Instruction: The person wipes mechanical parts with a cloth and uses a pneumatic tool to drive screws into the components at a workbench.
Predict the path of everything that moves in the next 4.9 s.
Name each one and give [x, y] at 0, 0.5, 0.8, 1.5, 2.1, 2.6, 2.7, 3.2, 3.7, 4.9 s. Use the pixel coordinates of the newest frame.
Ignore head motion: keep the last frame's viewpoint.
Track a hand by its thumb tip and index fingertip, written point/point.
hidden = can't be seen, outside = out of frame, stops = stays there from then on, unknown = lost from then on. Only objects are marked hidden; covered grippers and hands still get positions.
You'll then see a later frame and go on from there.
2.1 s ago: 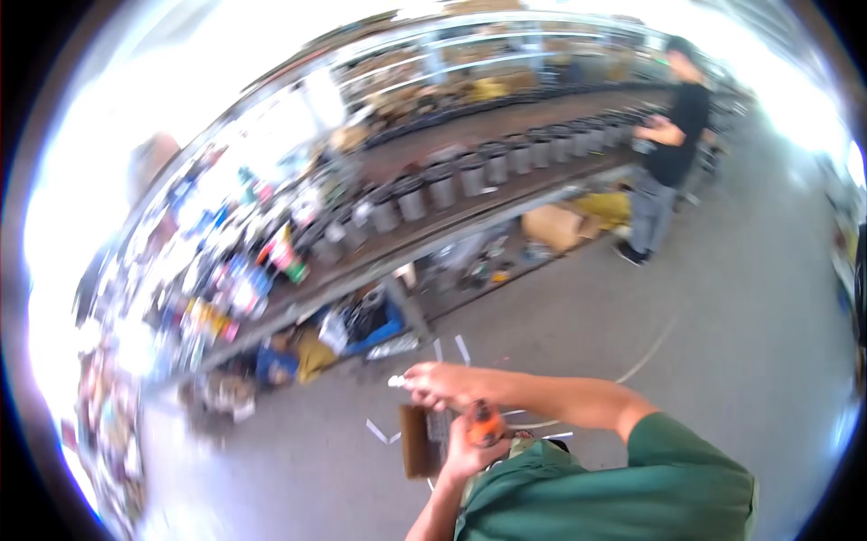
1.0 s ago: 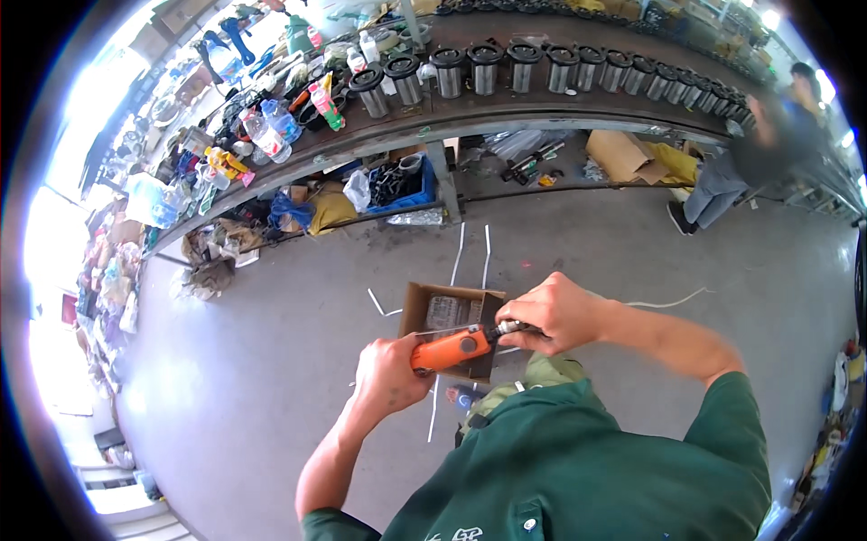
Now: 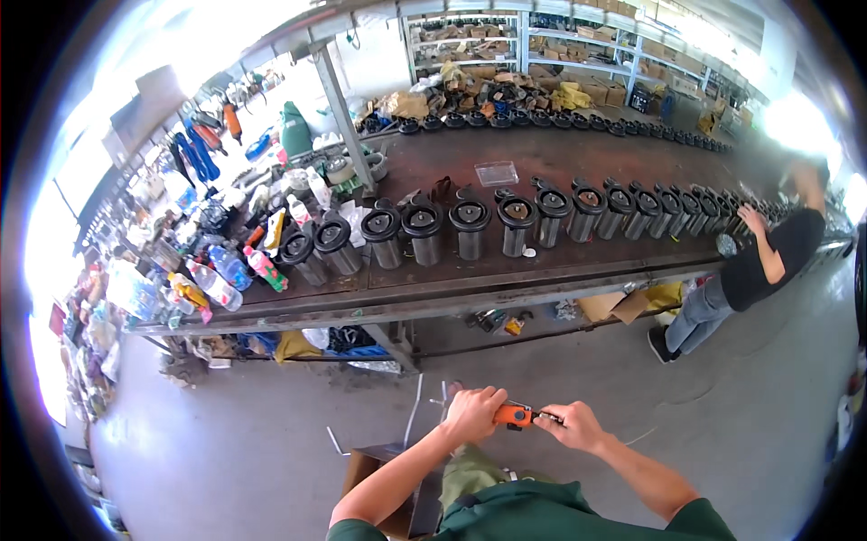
orange pneumatic screwdriver: [507, 414] [478, 298] [470, 289] [555, 238] [553, 251] [497, 299] [490, 298] [495, 296] [479, 286] [469, 285]
brown cloth: [442, 191] [442, 191] [442, 191] [442, 191] [442, 191] [442, 191] [442, 191] [453, 209] [439, 137] [358, 389]
left hand: [493, 417]/[496, 403] [467, 306]/[468, 297] [475, 302]/[463, 297] [540, 258]/[544, 238] [539, 260]/[540, 250] [485, 307]/[487, 299] [481, 300]/[481, 298] [488, 304]/[484, 289] [469, 290]/[466, 282] [329, 378]/[318, 368]
right hand: [536, 424]/[542, 417] [472, 225]/[478, 220] [432, 162]/[442, 166] [571, 256]/[550, 264] [566, 269]/[548, 274] [520, 224]/[521, 235] [495, 193]/[501, 204] [456, 190]/[457, 186] [449, 104]/[453, 105] [353, 330]/[352, 337]

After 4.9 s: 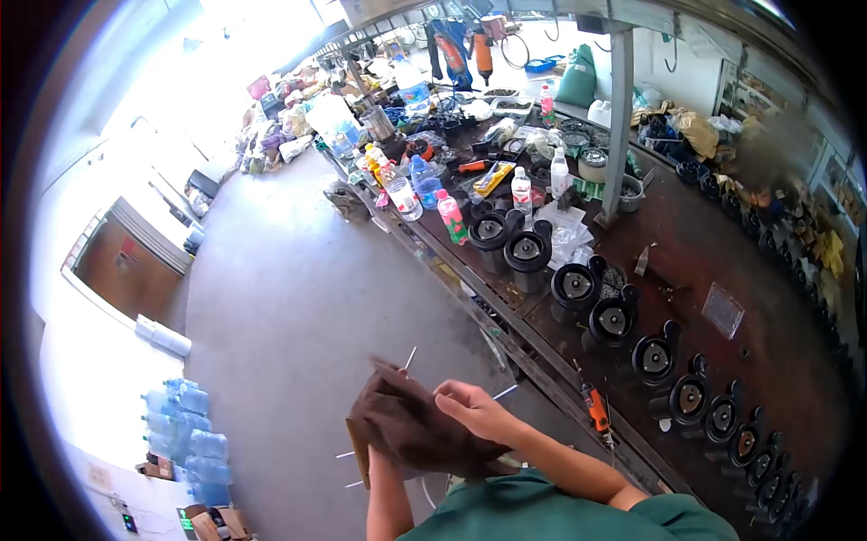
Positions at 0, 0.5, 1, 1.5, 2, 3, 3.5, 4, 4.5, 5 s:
brown cloth: [410, 422] [394, 379] [399, 366] [373, 337] [407, 353] [392, 324] [387, 323] [398, 310] [401, 336] [393, 354]
left hand: [399, 395]/[402, 373] [408, 382]/[414, 373] [428, 377]/[435, 359] [356, 319]/[373, 318] [431, 335]/[425, 312] [410, 304]/[432, 295] [423, 296]/[416, 279] [414, 286]/[422, 277] [407, 329]/[403, 317] [418, 364]/[418, 360]
right hand: [436, 401]/[435, 399] [417, 360]/[410, 356] [402, 373]/[411, 373] [432, 347]/[393, 345] [406, 319]/[419, 315] [452, 307]/[405, 299] [406, 309]/[390, 285] [417, 278]/[430, 269] [395, 303]/[410, 307] [584, 408]/[606, 412]

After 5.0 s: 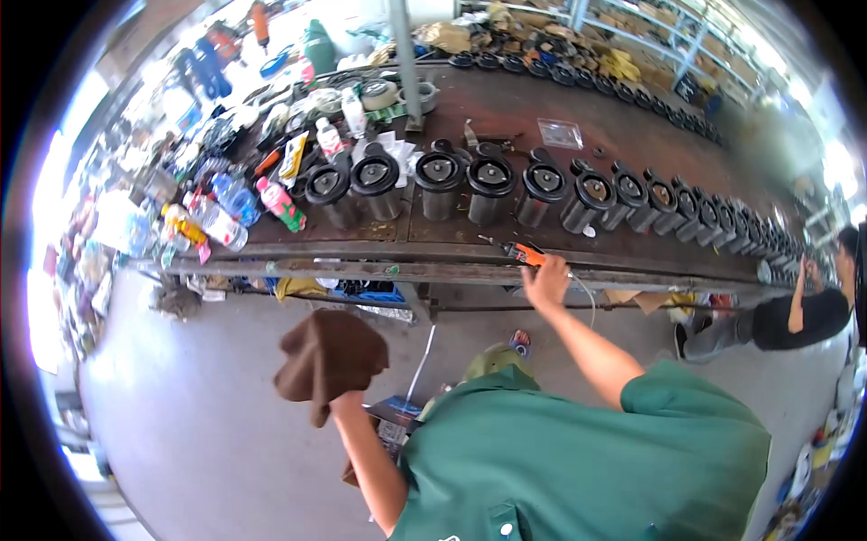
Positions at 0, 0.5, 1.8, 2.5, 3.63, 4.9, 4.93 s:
orange pneumatic screwdriver: [530, 256] [538, 248] [613, 231] [720, 216] [654, 232] [620, 241] [622, 239]
brown cloth: [332, 357] [439, 279] [493, 305] [559, 289] [556, 274] [586, 289] [583, 288]
left hand: [366, 338]/[361, 336] [498, 274]/[493, 270] [556, 277]/[546, 279] [620, 250]/[615, 241] [619, 256]/[611, 239] [617, 261]/[620, 259] [617, 256]/[620, 253]
right hand: [521, 270]/[540, 258] [529, 277]/[545, 272] [620, 248]/[639, 240] [652, 242]/[675, 243] [696, 229]/[674, 247] [644, 274]/[628, 270] [640, 280]/[621, 275]

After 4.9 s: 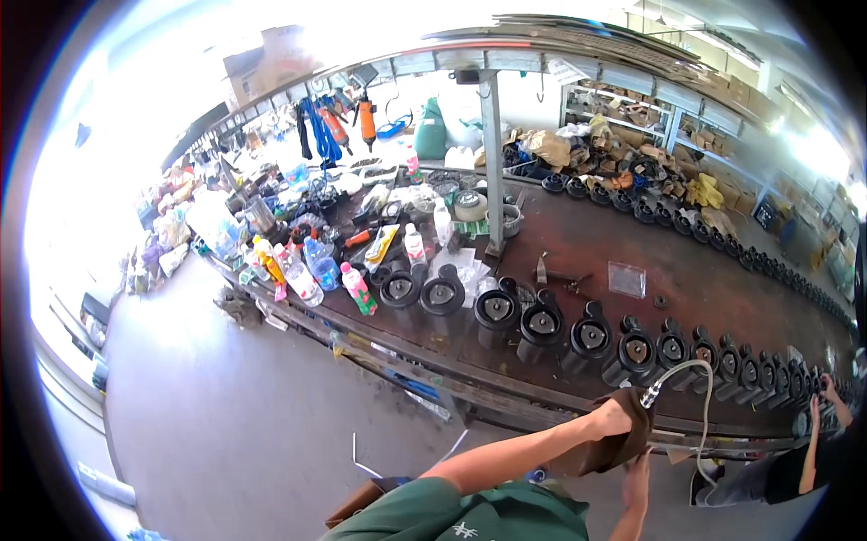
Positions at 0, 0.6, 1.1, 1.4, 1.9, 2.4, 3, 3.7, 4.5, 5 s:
orange pneumatic screwdriver: [637, 410] [618, 394] [615, 384] [662, 428] [590, 420] [647, 420] [577, 324] [481, 393] [425, 282] [422, 257]
brown cloth: [610, 436] [596, 420] [600, 372] [650, 427] [568, 430] [512, 223] [526, 261] stops
metal cylinder part with round black top: [400, 291] [400, 291] [400, 291] [400, 291] [400, 291] [400, 291] [400, 291] [400, 291] [415, 307] [411, 299]
left hand: [633, 421]/[637, 419] [619, 397]/[616, 404] [626, 398]/[629, 387] [668, 441]/[676, 425] [590, 419]/[598, 418] [550, 159]/[545, 155] [491, 375]/[494, 350] [464, 386]/[484, 368] [397, 299]/[397, 306] [401, 307]/[402, 286]
right hand: [651, 444]/[639, 435] [614, 429]/[619, 436] [640, 451]/[651, 435] [656, 445]/[655, 426] [678, 411]/[644, 416] [674, 409]/[635, 437] [594, 325]/[569, 334] [485, 396]/[505, 371] [411, 275]/[418, 263] [410, 257]/[415, 247]

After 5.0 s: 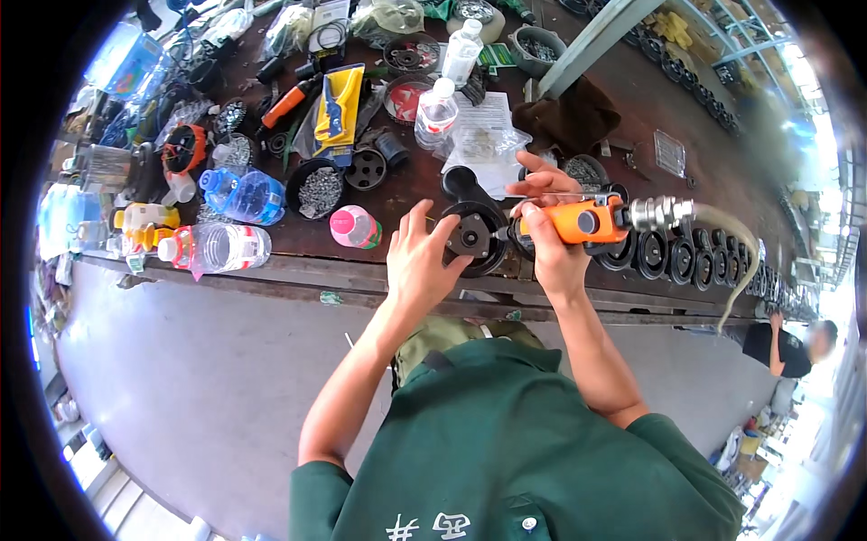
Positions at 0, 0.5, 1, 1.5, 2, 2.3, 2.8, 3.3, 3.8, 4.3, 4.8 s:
orange pneumatic screwdriver: [572, 223] [568, 226] [552, 212] [550, 191] [545, 191] [546, 190] [546, 187] [546, 188] [547, 190] [543, 190] [524, 190]
left hand: [461, 258]/[451, 218] [461, 259]/[458, 223] [460, 259]/[456, 230] stops
right hand: [527, 210]/[532, 183] [522, 206]/[531, 190] [509, 196]/[518, 182] [507, 178]/[517, 165] [500, 181]/[510, 170] [499, 179]/[509, 170] [499, 179]/[507, 168] [500, 181]/[511, 168] [500, 182]/[511, 168] [498, 181]/[508, 168] [481, 187]/[488, 177]

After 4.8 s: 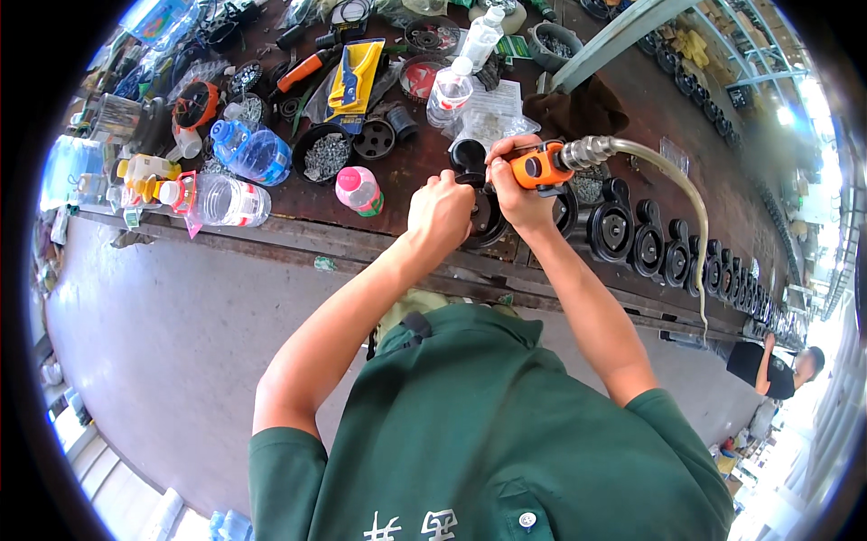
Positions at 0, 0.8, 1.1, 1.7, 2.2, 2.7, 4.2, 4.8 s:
orange pneumatic screwdriver: [532, 168] [559, 207] [559, 208] [535, 225] [541, 223] [537, 222] [532, 189] [521, 187]
left hand: [462, 225]/[457, 207] [460, 226]/[456, 208] [461, 225]/[456, 209] [461, 215]/[462, 206] [463, 225]/[431, 198] [463, 221]/[446, 204] [463, 220]/[443, 201] [459, 212]/[449, 191]
right hand: [491, 161]/[498, 151] [516, 194]/[526, 180] [517, 196]/[527, 183] [493, 214]/[499, 199] [496, 215]/[506, 204] [494, 213]/[504, 202] [485, 180]/[493, 166] [475, 182]/[481, 167]

